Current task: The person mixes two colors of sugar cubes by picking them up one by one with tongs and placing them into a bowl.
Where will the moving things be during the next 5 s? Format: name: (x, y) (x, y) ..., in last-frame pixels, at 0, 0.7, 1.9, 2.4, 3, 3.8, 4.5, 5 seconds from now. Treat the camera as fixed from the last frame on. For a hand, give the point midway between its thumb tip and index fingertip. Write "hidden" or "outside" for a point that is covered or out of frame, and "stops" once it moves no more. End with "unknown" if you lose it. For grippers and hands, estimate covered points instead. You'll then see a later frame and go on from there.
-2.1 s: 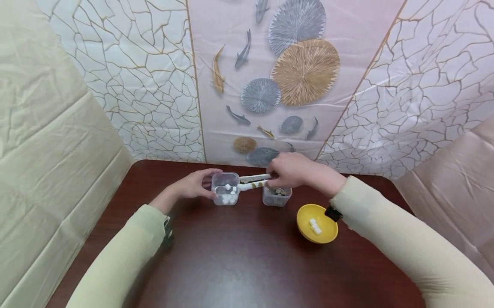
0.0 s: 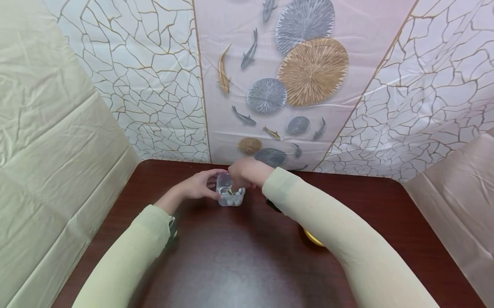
white tongs with gold spots: (231, 190) (234, 184) (297, 190) (327, 207) (325, 219) (314, 200) (261, 182) (244, 178)
right hand: (242, 186) (252, 181) (320, 193) (347, 213) (344, 223) (335, 205) (283, 182) (265, 178)

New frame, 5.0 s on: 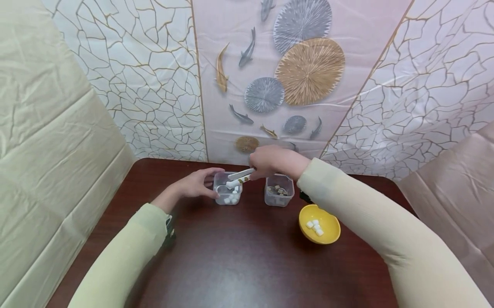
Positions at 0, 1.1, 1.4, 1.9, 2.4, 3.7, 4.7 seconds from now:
white tongs with gold spots: (242, 177) (231, 188) (231, 187) (230, 181) (228, 185) (255, 181) (322, 206)
white sugar cube: hidden hidden hidden hidden hidden (243, 183) (308, 207)
right hand: (262, 176) (247, 181) (246, 179) (246, 177) (242, 181) (277, 180) (341, 209)

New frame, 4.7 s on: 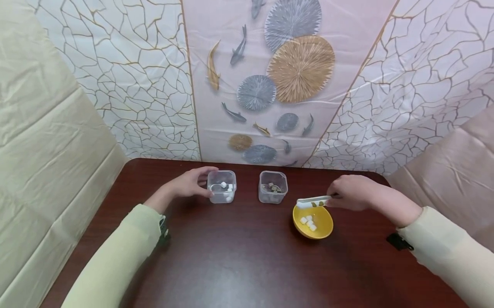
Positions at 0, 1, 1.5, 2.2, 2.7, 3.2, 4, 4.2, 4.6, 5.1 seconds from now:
white tongs with gold spots: (315, 202) (313, 204) (287, 180) (237, 176) (228, 179) (226, 181) (221, 183) (221, 184) (224, 180) (246, 176)
white sugar cube: (301, 204) (307, 229) stops
white sugar cube: (223, 185) (223, 185) (223, 185) (223, 185) hidden hidden hidden hidden (217, 184) (233, 178)
right hand: (333, 204) (332, 207) (308, 183) (256, 175) (244, 176) (238, 176) (232, 176) (231, 176) (239, 177) (266, 174)

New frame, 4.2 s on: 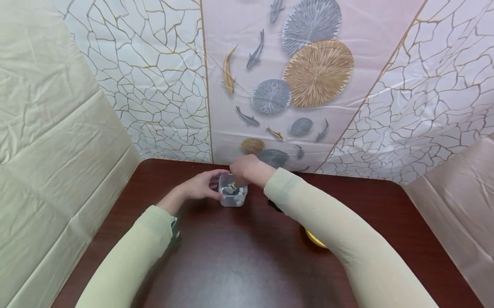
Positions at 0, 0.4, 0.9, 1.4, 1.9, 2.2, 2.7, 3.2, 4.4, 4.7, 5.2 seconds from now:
white tongs with gold spots: (232, 187) (236, 183) (258, 180) (292, 187) (326, 202) (335, 211) (330, 218) (328, 218) (259, 181) (249, 180) (239, 184)
white sugar cube: hidden (228, 187) (246, 182) (277, 188) (311, 201) (321, 210) (317, 218) (314, 231) stops
right hand: (243, 180) (251, 181) (279, 179) (313, 190) (346, 206) (354, 216) (347, 223) (344, 222) (280, 181) (267, 179) (256, 180)

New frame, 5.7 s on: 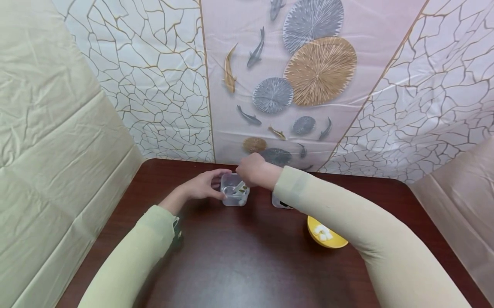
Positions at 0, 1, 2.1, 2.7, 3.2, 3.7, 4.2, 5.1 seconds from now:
white tongs with gold spots: (239, 187) (240, 182) (283, 181) (323, 201) (335, 222) (335, 222) (310, 197) (253, 178)
white sugar cube: hidden (232, 187) (267, 183) (306, 202) (321, 225) hidden hidden hidden
right hand: (252, 178) (257, 179) (305, 185) (343, 205) (355, 226) (353, 227) (330, 203) (273, 179)

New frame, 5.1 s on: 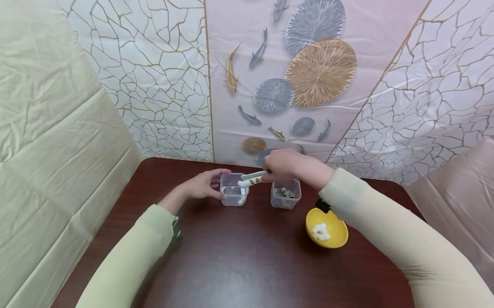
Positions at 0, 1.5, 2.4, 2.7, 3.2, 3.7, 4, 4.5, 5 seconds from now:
white tongs with gold spots: (253, 178) (237, 188) (239, 192) (237, 187) (237, 183) (233, 185) (232, 186) (236, 180) (256, 179)
white sugar cube: hidden hidden hidden hidden hidden hidden hidden (227, 183) (243, 181)
right hand: (273, 179) (248, 184) (249, 187) (252, 185) (253, 180) (244, 179) (243, 180) (254, 177) (278, 179)

